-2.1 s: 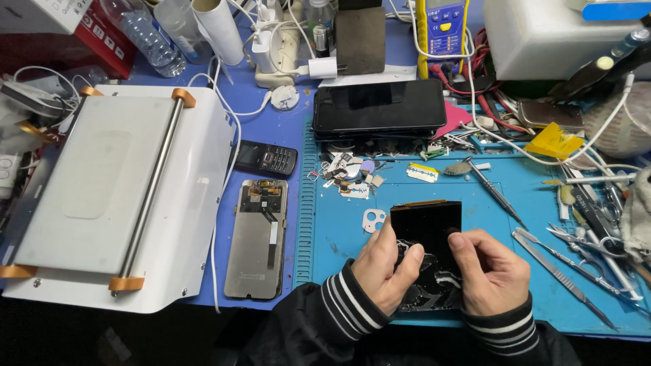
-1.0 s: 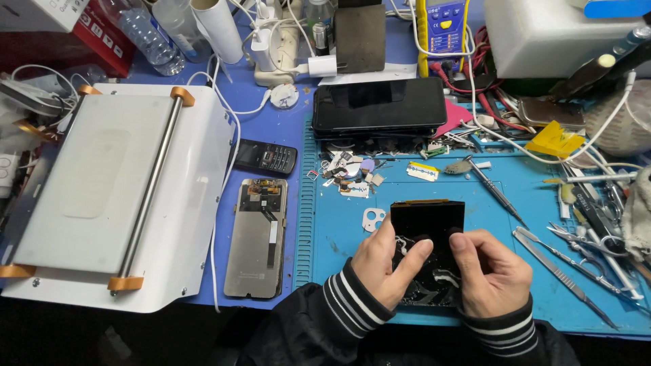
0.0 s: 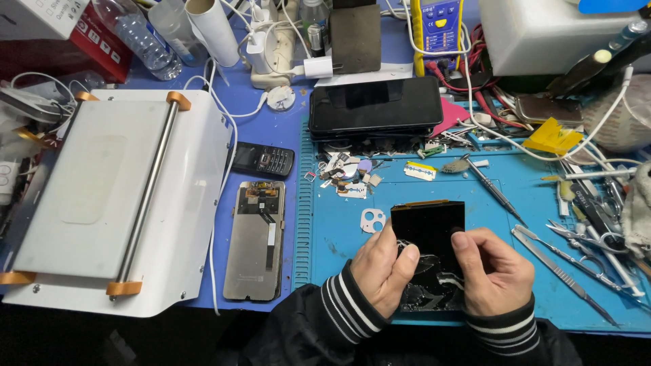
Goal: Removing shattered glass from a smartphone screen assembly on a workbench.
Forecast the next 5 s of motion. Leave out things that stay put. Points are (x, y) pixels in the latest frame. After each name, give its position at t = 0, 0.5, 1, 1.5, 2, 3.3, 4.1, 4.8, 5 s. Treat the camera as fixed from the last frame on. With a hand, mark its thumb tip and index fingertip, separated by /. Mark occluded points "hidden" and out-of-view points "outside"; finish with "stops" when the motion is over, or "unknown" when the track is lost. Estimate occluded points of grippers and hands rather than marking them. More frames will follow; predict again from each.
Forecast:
left hand: (414, 247)/(425, 206) (413, 252)/(424, 207) (415, 249)/(422, 207) (417, 246)/(422, 215) (418, 244)/(424, 224) (415, 244)/(421, 241) (413, 238)/(411, 241) (410, 239)/(413, 240) (410, 241)/(414, 234)
right hand: (456, 239)/(450, 248) (457, 240)/(452, 245) (458, 240)/(452, 243) (457, 242)/(451, 247) (453, 243)/(448, 249) (459, 240)/(453, 245) (454, 251)/(454, 235) stops

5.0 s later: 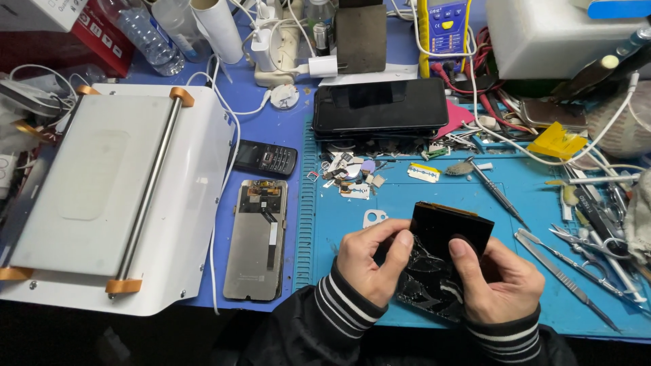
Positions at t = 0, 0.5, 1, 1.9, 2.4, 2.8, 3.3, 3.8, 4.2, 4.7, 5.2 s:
black smartphone screen with shattered glass: (442, 260) (442, 263) (441, 264) (446, 261) (444, 264) (442, 265) (450, 263) (454, 260) (446, 264) (460, 260) (456, 264)
left hand: (413, 241)/(417, 234) (416, 244)/(416, 250) (420, 239)/(412, 256) (416, 246)/(418, 254) (420, 243)/(415, 254) (410, 235)/(410, 258) (417, 251)/(422, 250) (421, 252)/(421, 250) (416, 242)/(417, 245) (415, 238)/(431, 234) (427, 260)/(430, 254)
right hand: (454, 249)/(455, 240) (456, 245)/(455, 239) (453, 247)/(452, 240) (460, 246)/(458, 236) (458, 248)/(457, 241) (452, 249)/(452, 243) (465, 245)/(463, 239) (467, 244)/(465, 240) (461, 251)/(460, 245) (473, 248)/(471, 247) (469, 249)/(469, 252)

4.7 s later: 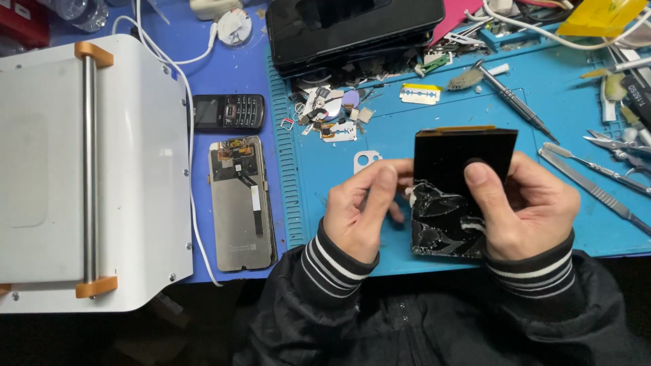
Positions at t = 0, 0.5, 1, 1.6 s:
left hand: (398, 176)/(421, 167) (417, 198)/(421, 190) (416, 190)/(417, 192) (413, 186)/(414, 195)
right hand: (474, 174)/(471, 172) (469, 175)/(470, 178) (463, 173)/(465, 177) (460, 174)/(459, 175)

